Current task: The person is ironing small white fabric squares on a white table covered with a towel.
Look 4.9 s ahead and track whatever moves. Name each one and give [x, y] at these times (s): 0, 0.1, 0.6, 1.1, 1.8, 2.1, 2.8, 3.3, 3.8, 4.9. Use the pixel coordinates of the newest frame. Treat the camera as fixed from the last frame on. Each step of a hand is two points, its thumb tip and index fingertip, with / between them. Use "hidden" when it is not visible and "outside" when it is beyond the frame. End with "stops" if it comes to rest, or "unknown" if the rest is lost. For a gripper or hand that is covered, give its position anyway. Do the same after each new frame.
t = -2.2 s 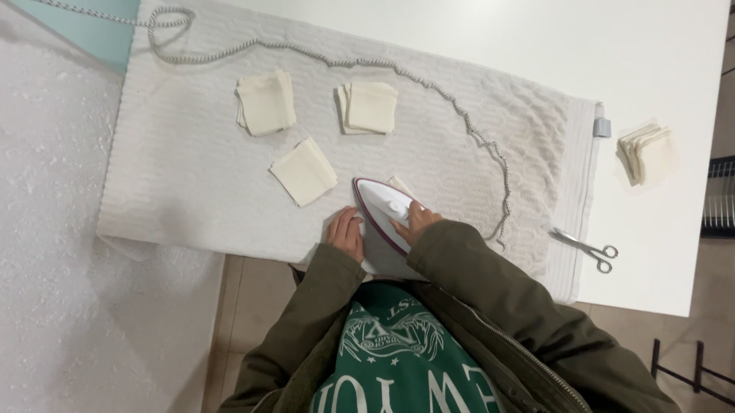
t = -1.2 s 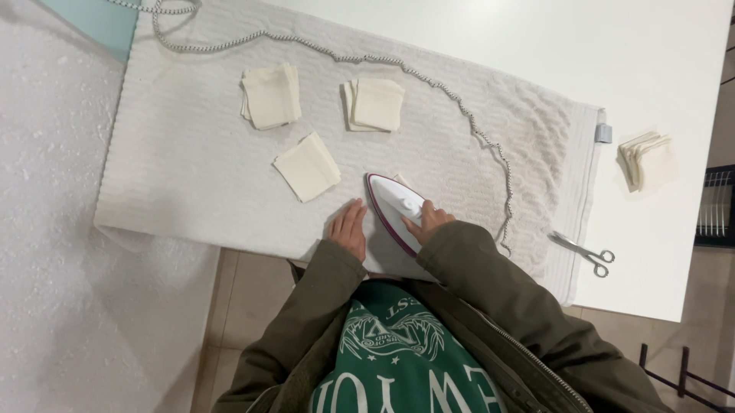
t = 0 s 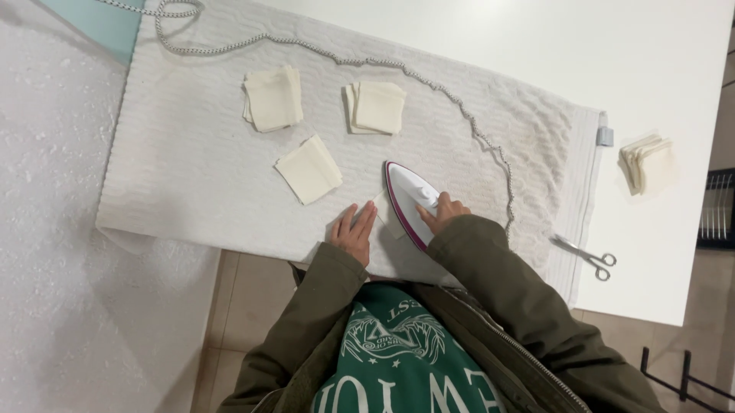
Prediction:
white and purple iron: [415, 203] [411, 199] [414, 201] [408, 198] [399, 205] [400, 210] [402, 203] [434, 199] [452, 180] [454, 178]
white fabric square: [390, 216] [390, 216] [390, 216] [390, 216] [390, 216] [390, 216] [390, 216] [390, 216] [426, 189] [299, 154]
left hand: [363, 237]/[374, 208] [363, 236]/[374, 208] [361, 237]/[373, 209] [362, 236]/[373, 207] [361, 236]/[367, 223] [361, 236]/[367, 223] [366, 228]/[368, 215] [385, 205]/[372, 196] [376, 193]/[369, 187] [296, 162]/[272, 137]
right hand: [418, 209]/[441, 207] [415, 203]/[439, 201] [418, 206]/[441, 203] [412, 204]/[436, 202] [401, 211]/[425, 206] [404, 217]/[426, 209] [407, 209]/[431, 205] [439, 203]/[463, 201] [454, 178]/[477, 179] [457, 174]/[481, 176]

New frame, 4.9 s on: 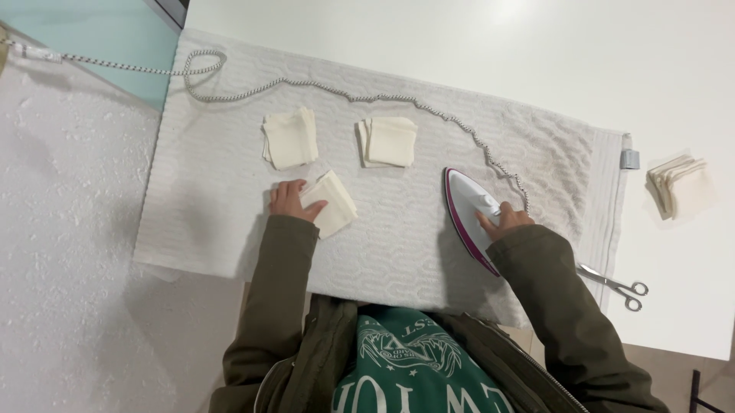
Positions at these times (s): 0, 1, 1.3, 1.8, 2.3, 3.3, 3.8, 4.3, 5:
white and purple iron: [474, 218] [468, 204] [470, 199] [455, 207] [405, 234] [393, 244] stops
white fabric square: [327, 204] [285, 209] stops
white fabric square: [392, 141] [396, 127] [404, 119] [387, 217] [384, 249] stops
left hand: [323, 206]/[301, 184] [392, 153]/[401, 138] [403, 138]/[404, 128] [370, 227]/[366, 218] [364, 257]/[364, 247] [356, 262]/[357, 251] stops
right hand: [477, 214]/[501, 215] [474, 207]/[497, 206] [474, 203]/[496, 201] [459, 215]/[483, 209] [405, 242]/[428, 234] [398, 253]/[421, 243] stops

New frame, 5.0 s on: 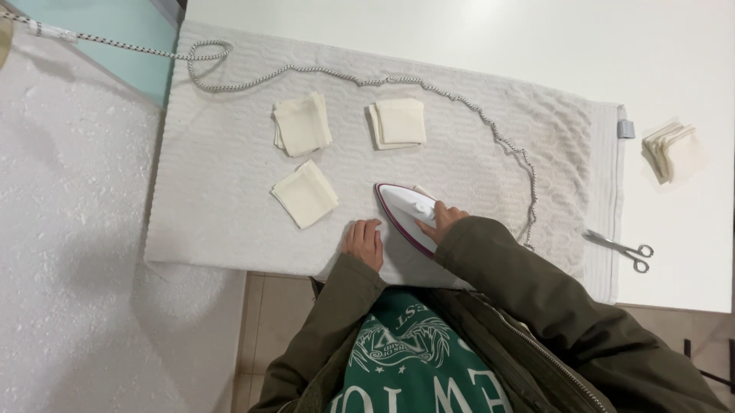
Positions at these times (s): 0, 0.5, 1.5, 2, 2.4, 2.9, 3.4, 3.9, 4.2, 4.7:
white and purple iron: [411, 217] [410, 216] [408, 215] [401, 214] [411, 209] [415, 204] [422, 204] [418, 199] [420, 198] [423, 201]
left hand: [378, 234]/[379, 223] [378, 234]/[379, 223] [376, 233]/[378, 220] [375, 235]/[376, 221] [384, 241]/[392, 217] stops
right hand: [418, 223]/[440, 213] [416, 223]/[438, 214] [413, 219]/[437, 212] [407, 219]/[430, 210] [417, 215]/[441, 209] [419, 206]/[443, 205] [426, 207]/[451, 204] [423, 201]/[446, 202] [426, 200]/[449, 200] [427, 199]/[451, 198]

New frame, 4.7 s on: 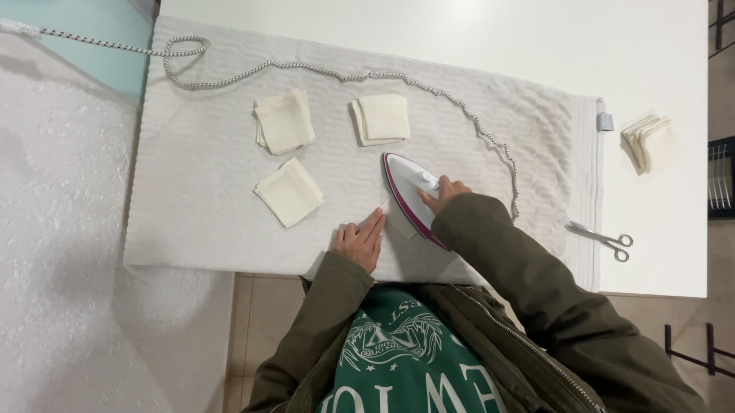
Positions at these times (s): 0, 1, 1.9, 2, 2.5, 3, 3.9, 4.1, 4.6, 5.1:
white and purple iron: [413, 196] [396, 204] [456, 200] [456, 201] [457, 201] [452, 200] [454, 198] [452, 198] [389, 221] [388, 230]
white fabric square: [399, 218] hidden [395, 219] [384, 215] [300, 210] [290, 210] [272, 210] stops
white fabric square: [385, 117] [385, 117] [385, 117] [385, 117] [385, 117] [385, 117] [425, 157] [405, 210] [373, 219] [373, 219]
left hand: [377, 238]/[382, 214] [372, 234]/[370, 214] [372, 217]/[365, 215] [361, 212]/[355, 208] [286, 209]/[283, 187] [303, 168]/[302, 162] [365, 162]/[366, 159] [371, 220]/[370, 215] [352, 245]/[347, 231] [348, 252]/[349, 240]
right hand: [417, 193]/[441, 191] [402, 208]/[426, 203] [458, 196]/[482, 196] [457, 197]/[482, 198] [458, 197]/[483, 199] [453, 195]/[477, 197] [457, 199]/[478, 198] [455, 204]/[479, 198] [393, 228]/[414, 215] [394, 236]/[412, 221]

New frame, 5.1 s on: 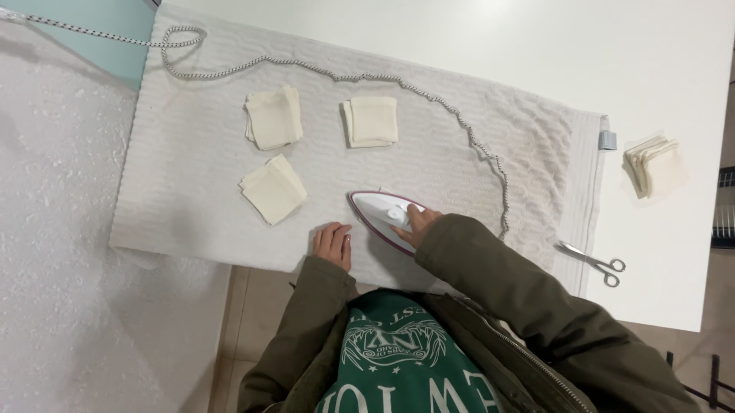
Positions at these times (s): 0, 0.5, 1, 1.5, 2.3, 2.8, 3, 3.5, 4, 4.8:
white and purple iron: [388, 221] [378, 221] [391, 226] [386, 224] [382, 223] [390, 227] [385, 223] [387, 225] [395, 219] [391, 205]
left hand: [346, 239]/[348, 228] [347, 240]/[349, 228] [349, 240]/[350, 229] [350, 240]/[351, 229] [350, 243]/[352, 233] [349, 243]/[351, 233] [350, 243]/[351, 234] [352, 243]/[354, 235] [361, 250]/[365, 226] [360, 248]/[366, 228]
right hand: [393, 228]/[412, 215] [385, 232]/[406, 218] [396, 234]/[415, 221] [393, 232]/[414, 222] [388, 233]/[412, 220] [395, 234]/[418, 223] [391, 231]/[414, 219] [394, 232]/[417, 219] [400, 225]/[424, 218] [397, 209]/[423, 202]

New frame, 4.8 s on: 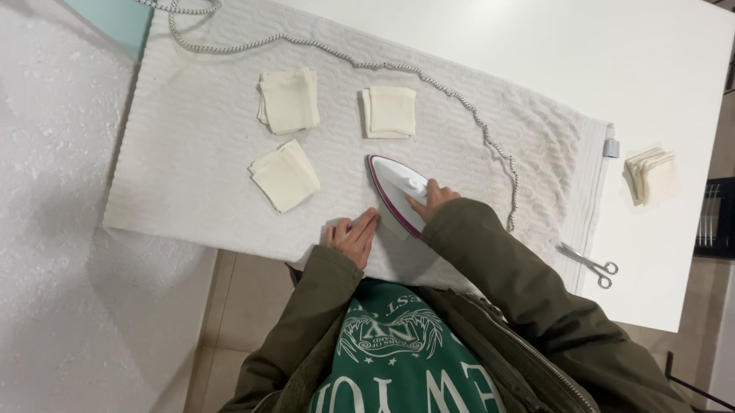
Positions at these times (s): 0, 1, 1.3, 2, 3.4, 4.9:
white and purple iron: [400, 195] [412, 203] [406, 201] [399, 214] [420, 194] [456, 175]
white fabric square: [390, 218] [390, 218] [390, 218] [390, 218] [390, 218] [285, 168]
left hand: [369, 239]/[376, 219] [370, 238]/[377, 218] [370, 237]/[377, 218] [368, 237]/[366, 224] [375, 208]/[365, 204] [259, 156]/[270, 147]
right hand: [406, 200]/[431, 193] [417, 206]/[441, 200] [412, 206]/[436, 199] [405, 220]/[429, 212] [427, 197]/[450, 193] [459, 167]/[483, 170]

